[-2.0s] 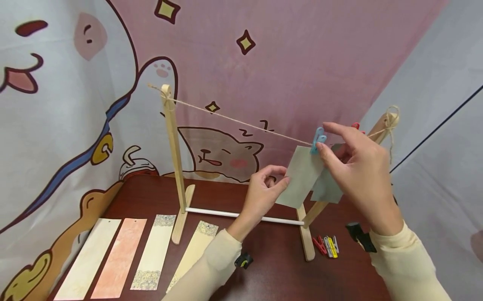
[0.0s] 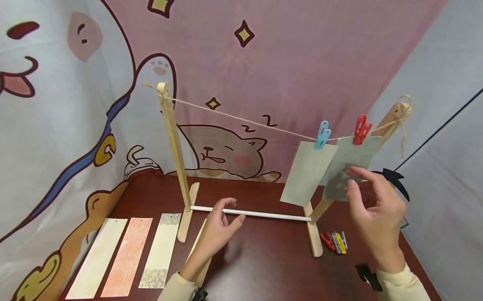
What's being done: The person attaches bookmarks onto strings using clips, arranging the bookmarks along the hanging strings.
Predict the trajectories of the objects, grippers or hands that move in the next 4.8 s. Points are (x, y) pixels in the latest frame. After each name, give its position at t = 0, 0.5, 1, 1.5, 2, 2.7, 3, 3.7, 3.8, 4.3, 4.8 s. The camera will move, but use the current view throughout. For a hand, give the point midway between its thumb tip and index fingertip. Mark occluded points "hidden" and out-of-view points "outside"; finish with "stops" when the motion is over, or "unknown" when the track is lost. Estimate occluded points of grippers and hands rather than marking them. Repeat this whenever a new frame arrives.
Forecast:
tan bookmark with patterned ends: (202, 263) (202, 263) (202, 263) (202, 263) (202, 263) (208, 259) (209, 255) (210, 253) (209, 253) (210, 255) (209, 258)
left hand: (246, 210) (236, 216) (227, 223) (218, 231) (213, 235) (207, 242) (207, 246) (205, 253) stops
right hand: (358, 176) (361, 188) (361, 204) (354, 215) (351, 221) (344, 233) (343, 236) (335, 238) (333, 238) (331, 242) (334, 240)

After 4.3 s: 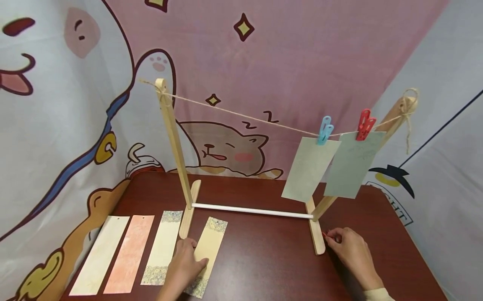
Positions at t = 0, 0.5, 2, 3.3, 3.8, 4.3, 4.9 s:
tan bookmark with patterned ends: (208, 254) (208, 256) (214, 241) (234, 225) (242, 218) (249, 208) (257, 199)
red clip: (329, 236) (332, 234) (330, 227) (323, 210) (314, 197) (305, 188) (303, 176)
left hand: (207, 255) (205, 254) (210, 241) (228, 228) (235, 221) (243, 212) (251, 202)
right hand: (333, 239) (337, 238) (338, 220) (335, 206) (327, 193) (318, 184) (317, 171)

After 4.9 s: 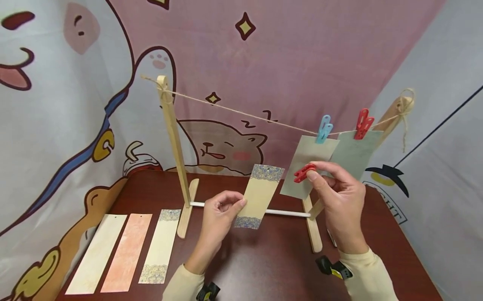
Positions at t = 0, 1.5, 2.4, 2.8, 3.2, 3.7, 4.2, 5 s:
tan bookmark with patterned ends: (258, 196) (266, 177) (272, 171) (276, 169) (276, 166) (278, 164) (278, 164) (274, 163)
red clip: (303, 173) (301, 139) (303, 127) (302, 122) (299, 122) (295, 125) (290, 127) (287, 130)
left hand: (250, 201) (257, 183) (263, 176) (266, 174) (266, 171) (269, 169) (268, 169) (264, 169)
right hand: (317, 169) (315, 134) (318, 122) (316, 115) (311, 114) (304, 114) (297, 119) (301, 120)

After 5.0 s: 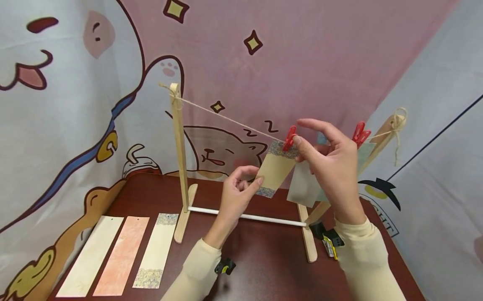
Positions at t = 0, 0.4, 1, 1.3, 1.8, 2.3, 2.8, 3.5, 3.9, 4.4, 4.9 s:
left hand: (265, 175) (253, 173) (241, 183) (237, 195) (228, 206) (224, 213) (215, 218) (208, 224) (205, 225) (197, 228) (186, 232)
right hand: (304, 129) (318, 132) (331, 150) (339, 165) (337, 181) (337, 191) (337, 198) (340, 206) (341, 208) (342, 210) (341, 214)

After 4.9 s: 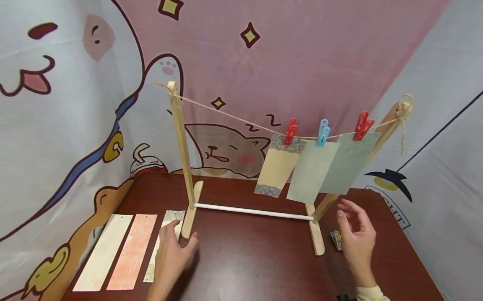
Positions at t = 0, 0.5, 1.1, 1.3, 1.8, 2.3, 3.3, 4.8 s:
cream bookmark with patterned ends: (157, 246) (157, 246) (157, 246) (157, 246) (157, 246) (173, 236) (172, 238) (173, 239)
gray clip: (335, 241) (335, 241) (335, 241) (335, 241) (335, 241) (335, 238) (330, 238) (334, 226)
left hand: (192, 228) (187, 232) (182, 237) (179, 239) (173, 243) (171, 246) (168, 255) (164, 248)
right hand: (348, 207) (348, 210) (347, 214) (346, 215) (346, 221) (343, 230) (342, 242) (344, 230)

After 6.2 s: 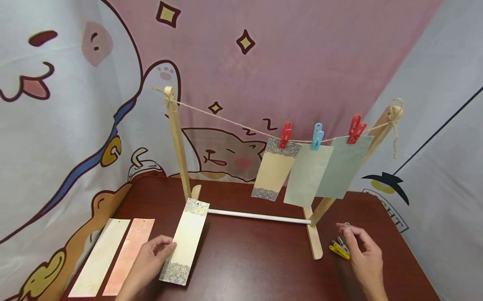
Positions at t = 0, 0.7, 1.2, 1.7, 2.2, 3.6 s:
cream bookmark with patterned ends: (186, 241) (192, 230) (195, 223) (198, 215) (206, 215) (224, 191)
gray clip: (346, 227) (347, 220) (338, 218) (330, 209) (322, 203) (293, 176)
left hand: (181, 245) (185, 238) (187, 232) (190, 225) (197, 225) (215, 202)
right hand: (349, 228) (352, 219) (349, 217) (342, 207) (334, 200) (305, 170)

